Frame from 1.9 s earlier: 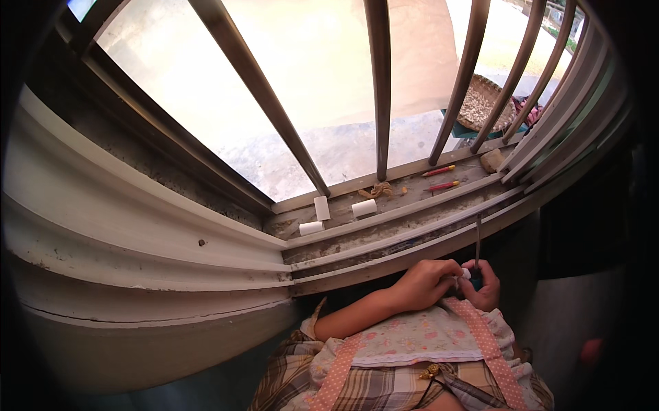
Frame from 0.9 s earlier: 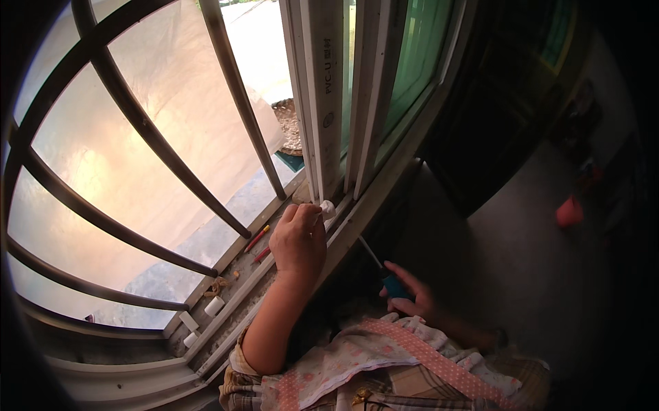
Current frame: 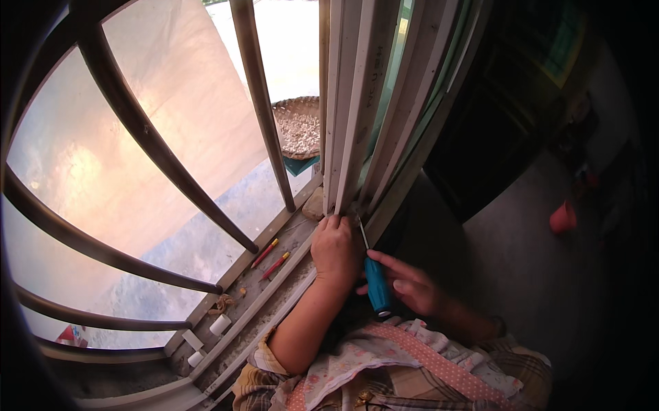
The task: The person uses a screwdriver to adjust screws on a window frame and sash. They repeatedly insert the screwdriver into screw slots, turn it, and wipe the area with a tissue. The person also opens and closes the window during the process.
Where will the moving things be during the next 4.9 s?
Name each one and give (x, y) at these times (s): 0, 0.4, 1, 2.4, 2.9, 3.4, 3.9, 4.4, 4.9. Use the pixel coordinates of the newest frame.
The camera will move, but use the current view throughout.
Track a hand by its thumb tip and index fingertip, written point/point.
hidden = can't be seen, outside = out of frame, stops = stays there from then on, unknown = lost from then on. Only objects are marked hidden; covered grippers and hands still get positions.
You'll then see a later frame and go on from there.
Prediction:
teal-handled screwdriver: (373, 269) (377, 268) (345, 263) (371, 268) (367, 276) (375, 277) (363, 265) (360, 280) (338, 271)
crumpled white tissue: hidden hidden (338, 225) hidden hidden hidden (338, 239) (334, 234) (332, 227)
left hand: (351, 230)/(349, 222) (353, 230)/(351, 219) (310, 205)/(311, 205) (347, 246)/(347, 229) (342, 245)/(343, 228) (344, 242)/(346, 223) (322, 226)/(323, 212) (313, 210)/(314, 200) (307, 210)/(309, 199)
right hand: (393, 283)/(371, 253) (366, 282)/(368, 249) (342, 255)/(341, 243) (355, 259)/(357, 246) (354, 265)/(354, 253) (358, 269)/(358, 257) (350, 256)/(350, 245) (345, 270)/(344, 258) (333, 266)/(334, 251)

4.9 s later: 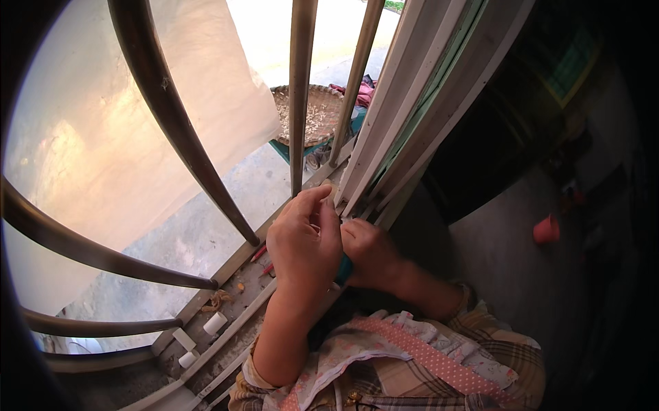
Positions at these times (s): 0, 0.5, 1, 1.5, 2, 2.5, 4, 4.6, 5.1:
teal-handled screwdriver: (344, 267) (343, 279) (348, 271) (363, 311) (363, 282) (409, 226) (376, 234) (382, 247) (371, 285)
crumpled white tissue: (344, 221) (345, 222) (345, 223) (335, 239) (344, 232) (347, 227) hidden (341, 237) (322, 263)
left hand: (324, 201)/(325, 189) (322, 206)/(325, 189) (324, 205)/(327, 190) (316, 203)/(320, 187) (316, 200)/(321, 187) (324, 242)/(320, 230) (329, 235)/(333, 228) (319, 239)/(317, 239) (300, 261)/(302, 260)
right hand: (337, 262)/(342, 246) (328, 279)/(339, 263) (341, 262)/(348, 253) (343, 308)/(348, 299) (349, 276)/(354, 268) (374, 235)/(382, 232) (354, 238)/(359, 235) (359, 254)/(362, 253) (342, 293)/(349, 288)

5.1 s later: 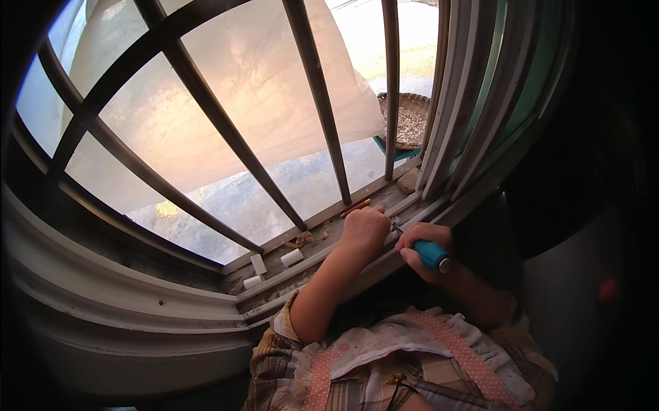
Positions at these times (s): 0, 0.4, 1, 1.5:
teal-handled screwdriver: (426, 252) (403, 262) (482, 240) (501, 258)
crumpled white tissue: (393, 227) (348, 252) (366, 233) hidden
left hand: (378, 232)/(380, 232) (339, 252)/(341, 254) (355, 238)/(357, 238) (431, 204)/(429, 203)
right hand: (402, 253)/(409, 250) (379, 271)/(382, 269) (460, 243)/(461, 242) (481, 253)/(484, 250)

